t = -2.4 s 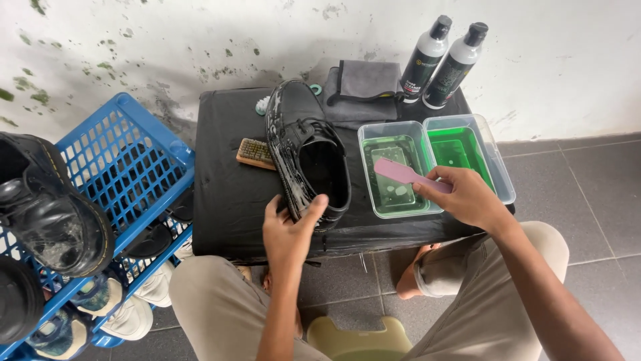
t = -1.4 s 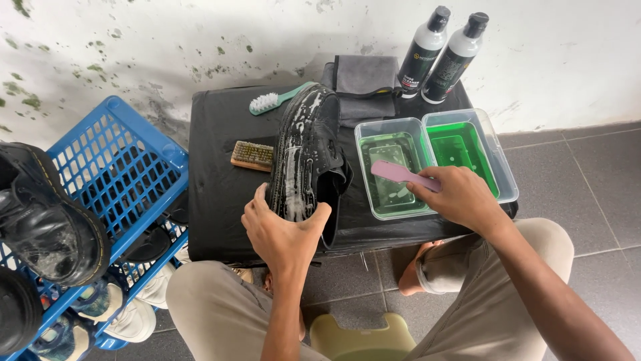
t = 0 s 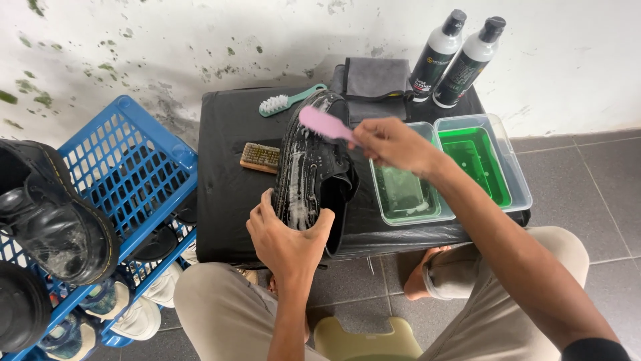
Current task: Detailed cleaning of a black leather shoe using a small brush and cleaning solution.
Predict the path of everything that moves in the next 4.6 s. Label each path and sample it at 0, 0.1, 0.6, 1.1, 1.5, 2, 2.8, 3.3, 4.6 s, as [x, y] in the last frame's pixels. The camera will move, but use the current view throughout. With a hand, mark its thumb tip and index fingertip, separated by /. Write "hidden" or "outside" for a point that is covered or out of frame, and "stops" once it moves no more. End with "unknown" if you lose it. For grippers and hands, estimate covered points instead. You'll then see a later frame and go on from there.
pink brush: [334, 127] [352, 98] [351, 99] [345, 113] [337, 126] [352, 101] [341, 126] [359, 98] [354, 178]
left hand: [321, 216]/[270, 190] [324, 216]/[271, 190] [326, 218]/[272, 191] [332, 214]/[274, 192] [328, 212]/[273, 189] [331, 210]/[276, 189] [332, 210]/[275, 191] [331, 210]/[273, 189] [326, 206]/[269, 188]
right hand: [357, 128]/[355, 146] [369, 103]/[365, 118] [365, 106]/[362, 109] [367, 120]/[363, 116] [356, 130]/[352, 126] [366, 111]/[359, 110] [356, 129]/[352, 130] [375, 107]/[365, 113] [373, 178]/[360, 177]

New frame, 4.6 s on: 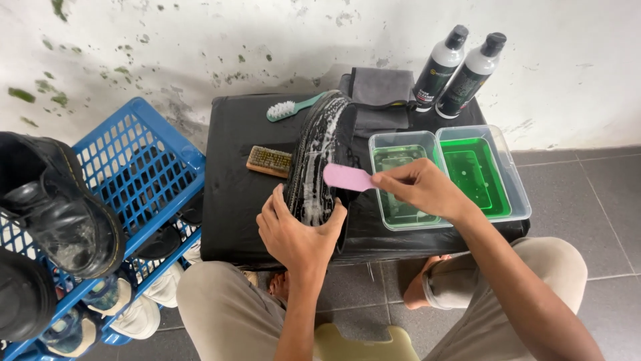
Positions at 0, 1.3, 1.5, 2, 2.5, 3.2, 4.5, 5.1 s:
black leather shoe: [322, 164] [327, 166] [324, 172] [324, 181] [330, 179] [325, 177] stops
pink brush: [361, 179] [344, 167] [342, 166] [347, 165] [350, 172] [349, 194] [351, 163] [352, 157]
left hand: [333, 206]/[279, 186] [346, 214]/[283, 189] [348, 228]/[270, 196] [349, 240]/[287, 223] [350, 239]/[285, 224] [351, 238]/[286, 224] [349, 230]/[283, 216] [351, 230]/[284, 215]
right hand: [379, 180]/[367, 179] [361, 171]/[354, 164] [361, 170]/[356, 161] [360, 167]/[354, 164] [360, 187]/[352, 169] [370, 209]/[348, 191] [365, 180]/[352, 154] [366, 172]/[357, 149]

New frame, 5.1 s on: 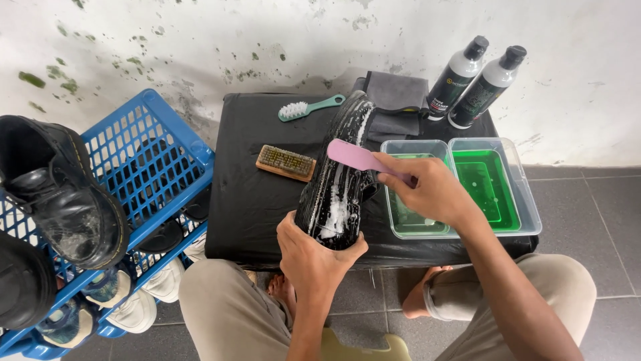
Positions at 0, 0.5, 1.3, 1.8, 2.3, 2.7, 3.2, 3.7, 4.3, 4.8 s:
black leather shoe: [340, 176] [338, 177] [339, 176] [342, 173] [343, 172] [346, 167] stops
pink brush: [368, 161] [363, 171] [366, 166] [359, 188] [364, 178] [366, 177] [364, 175] [362, 189] [364, 172] [363, 198]
left hand: [361, 235]/[294, 217] [361, 235]/[295, 217] [363, 236]/[296, 217] [363, 236]/[296, 211] [367, 232]/[298, 214] [365, 219]/[299, 189] [367, 215]/[301, 193] stops
right hand: [382, 178]/[373, 154] [378, 190]/[363, 165] [380, 186]/[370, 158] [374, 204]/[358, 180] [378, 194]/[364, 170] [378, 193]/[364, 169] [380, 193]/[362, 174] [382, 203]/[360, 186] [379, 188]/[366, 167] [381, 211]/[362, 196]

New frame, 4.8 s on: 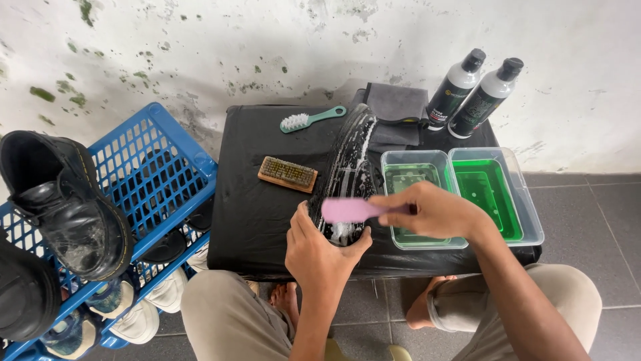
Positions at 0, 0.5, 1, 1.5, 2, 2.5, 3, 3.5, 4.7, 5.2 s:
black leather shoe: [346, 178] [348, 177] [349, 177] [348, 178] [348, 178] [349, 179] [349, 182] [349, 181] [346, 191] [343, 192]
pink brush: [365, 210] [370, 169] [378, 150] [382, 133] [362, 168] [373, 153] [380, 132] [376, 137] [364, 236] [370, 241]
left hand: [368, 229]/[303, 205] [368, 226]/[305, 205] [369, 227]/[305, 205] [370, 226]/[305, 206] [369, 228]/[306, 206] [365, 232]/[308, 205] [365, 234]/[309, 207] [365, 234]/[309, 207] [367, 258]/[306, 229] [366, 260]/[303, 229]
right hand: [383, 222]/[363, 207] [382, 187]/[377, 162] [389, 169]/[389, 150] [394, 151]/[389, 131] [378, 178]/[362, 168] [386, 167]/[379, 152] [386, 149]/[380, 136] [390, 155]/[382, 143] [383, 242]/[366, 229] [389, 246]/[373, 236]

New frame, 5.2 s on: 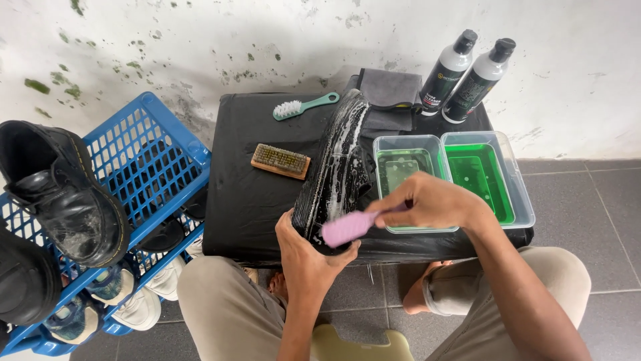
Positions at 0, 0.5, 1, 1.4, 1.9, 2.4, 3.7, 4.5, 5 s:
black leather shoe: [335, 174] [334, 175] [333, 175] [334, 176] [332, 177] [334, 179] [334, 180] [317, 167] [314, 167]
pink brush: [361, 222] [356, 190] [358, 157] [361, 158] [355, 181] [354, 206] [367, 151] [341, 148] [355, 131]
left hand: [358, 241]/[294, 211] [356, 239]/[292, 211] [355, 240]/[291, 214] [356, 242]/[292, 215] [356, 242]/[292, 214] [356, 245]/[293, 215] [355, 244]/[292, 216] [328, 235]/[266, 203] [292, 212]/[257, 199]
right hand: [379, 226]/[364, 217] [374, 198]/[360, 188] [371, 168]/[368, 154] [373, 172]/[369, 153] [368, 194]/[358, 180] [367, 213]/[360, 204] [379, 168]/[374, 149] [357, 165]/[353, 142] [366, 144]/[365, 134]

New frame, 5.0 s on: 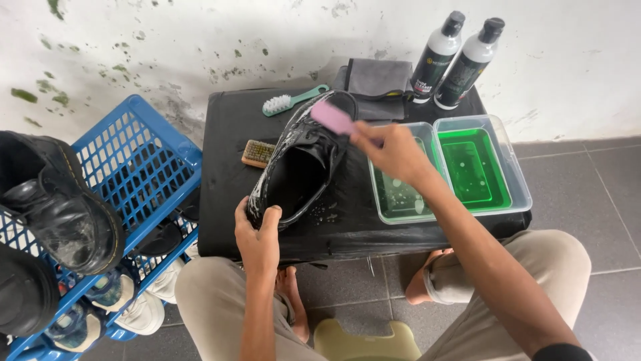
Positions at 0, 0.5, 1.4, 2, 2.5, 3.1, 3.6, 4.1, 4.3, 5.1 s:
black leather shoe: [302, 162] [305, 160] [321, 172] [328, 171] [304, 168] [317, 173] [315, 172] [309, 169] stops
pink brush: [344, 124] [359, 112] [345, 126] [348, 110] [336, 119] [342, 123] [341, 127] [338, 113] [343, 109] [338, 116]
left hand: [281, 209]/[247, 197] [283, 203]/[255, 201] [320, 225]/[288, 224] [330, 219]/[296, 217] [283, 221]/[270, 214] [303, 227]/[285, 225] [299, 218]/[285, 223] [287, 211]/[272, 221] [288, 211]/[275, 219] [293, 211]/[299, 229]
right hand: [355, 137]/[354, 127] [366, 128]/[369, 115] [356, 139]/[352, 128] [360, 122]/[353, 109] [349, 131]/[344, 117] [356, 131]/[351, 119] [353, 139]/[345, 126] [351, 124]/[345, 112] [356, 118]/[351, 109] [349, 125]/[343, 113]

